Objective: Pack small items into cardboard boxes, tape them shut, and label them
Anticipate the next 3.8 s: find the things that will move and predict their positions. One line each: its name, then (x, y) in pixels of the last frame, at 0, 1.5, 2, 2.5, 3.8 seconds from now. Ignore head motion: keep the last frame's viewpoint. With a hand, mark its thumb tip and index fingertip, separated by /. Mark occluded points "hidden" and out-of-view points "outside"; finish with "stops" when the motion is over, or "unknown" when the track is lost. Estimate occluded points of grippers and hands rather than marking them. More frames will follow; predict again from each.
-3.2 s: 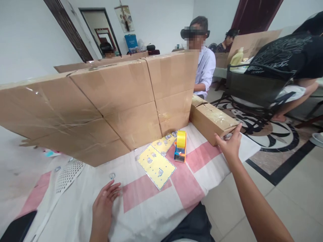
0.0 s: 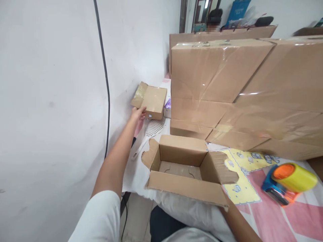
long cardboard box with flaps: hidden hidden hidden (178, 164) (175, 173)
flat cardboard box: (150, 101) (164, 90) hidden hidden hidden
pink and white wipes pack: hidden (156, 100) (154, 103) (144, 101) (180, 175)
left hand: (147, 106)/(144, 106) (159, 104)/(153, 97) (157, 105)/(149, 99) (137, 103)/(148, 106) (169, 176)/(177, 168)

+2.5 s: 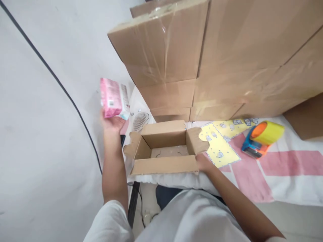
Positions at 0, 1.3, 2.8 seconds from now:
long cardboard box with flaps: (166, 149) (163, 158) (168, 165)
pink and white wipes pack: (115, 99) (167, 158) hidden
left hand: (106, 103)/(123, 103) (156, 162)/(163, 153) (159, 170)/(158, 162)
right hand: (182, 167)/(180, 159) (185, 170)/(185, 164) (186, 173)/(192, 150)

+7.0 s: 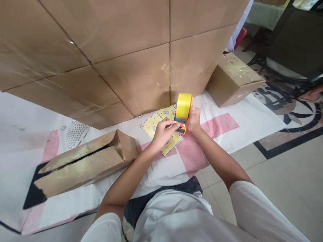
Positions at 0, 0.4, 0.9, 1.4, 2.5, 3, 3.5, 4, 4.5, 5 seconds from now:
tape dispenser with yellow roll: (183, 112) (186, 113) (187, 113) (184, 112) (185, 114) (188, 115) (189, 115) stops
left hand: (180, 123)/(181, 125) (185, 126)/(183, 125) (186, 127)/(185, 126) (184, 127)/(183, 125) (185, 126)/(180, 117) (187, 127)/(181, 121) (188, 129)/(183, 129) (188, 131)/(185, 131) stops
right hand: (192, 106)/(181, 116) (196, 105)/(190, 117) (185, 107)/(184, 113) (183, 106)/(179, 107) (183, 104)/(180, 103) (189, 101)/(187, 107) unknown

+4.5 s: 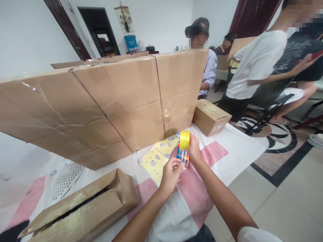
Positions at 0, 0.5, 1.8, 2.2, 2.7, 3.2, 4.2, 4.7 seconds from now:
tape dispenser with yellow roll: (184, 147) (183, 148) (184, 147) (185, 147) (185, 146) (184, 147) (176, 145) (180, 146)
left hand: (183, 164)/(181, 164) (183, 164)/(180, 165) (182, 169)/(180, 169) (183, 169)/(180, 170) (182, 170)/(180, 171) (182, 170)/(179, 171) (175, 163)/(176, 164) (176, 163)/(175, 169)
right hand: (191, 131)/(186, 140) (191, 131)/(187, 140) (194, 131)/(187, 139) (193, 130)/(187, 138) (193, 130)/(187, 137) (192, 130)/(186, 137) (179, 136)/(174, 143) (183, 136)/(184, 146)

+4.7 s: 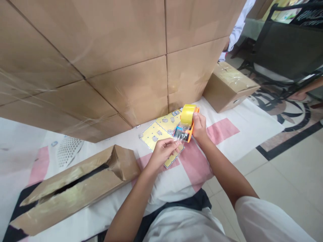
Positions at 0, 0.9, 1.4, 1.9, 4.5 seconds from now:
tape dispenser with yellow roll: (186, 122) (189, 119) (183, 124) (182, 129) (196, 122)
left hand: (182, 142)/(180, 147) (179, 146)/(175, 156) (182, 143)/(182, 148) (184, 141)/(185, 144) (143, 185)/(146, 191)
right hand: (192, 111)/(191, 123) (197, 106)/(195, 117) (189, 114)/(188, 121) (182, 118)/(181, 124) (195, 113)/(192, 117)

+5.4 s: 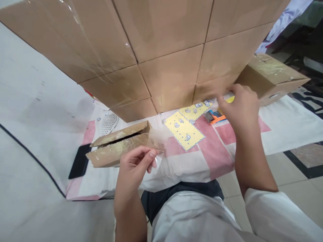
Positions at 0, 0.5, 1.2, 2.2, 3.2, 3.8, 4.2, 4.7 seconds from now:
strip of clear tape: (158, 143) (156, 146) (136, 150) (118, 135) (122, 143) (132, 140) stops
left hand: (154, 149)/(158, 155) (154, 155)/(157, 161) (137, 173)/(131, 155) (128, 156)/(126, 146) (127, 156)/(117, 140) (128, 157)/(132, 146) (129, 157)/(132, 147) (133, 156)/(139, 146)
right hand: (218, 99)/(225, 93) (218, 111)/(219, 99) (133, 139)/(145, 146) (117, 129)/(129, 130) (120, 134)/(130, 137) (128, 130)/(135, 133) (132, 128)/(134, 121) (128, 135)/(139, 132)

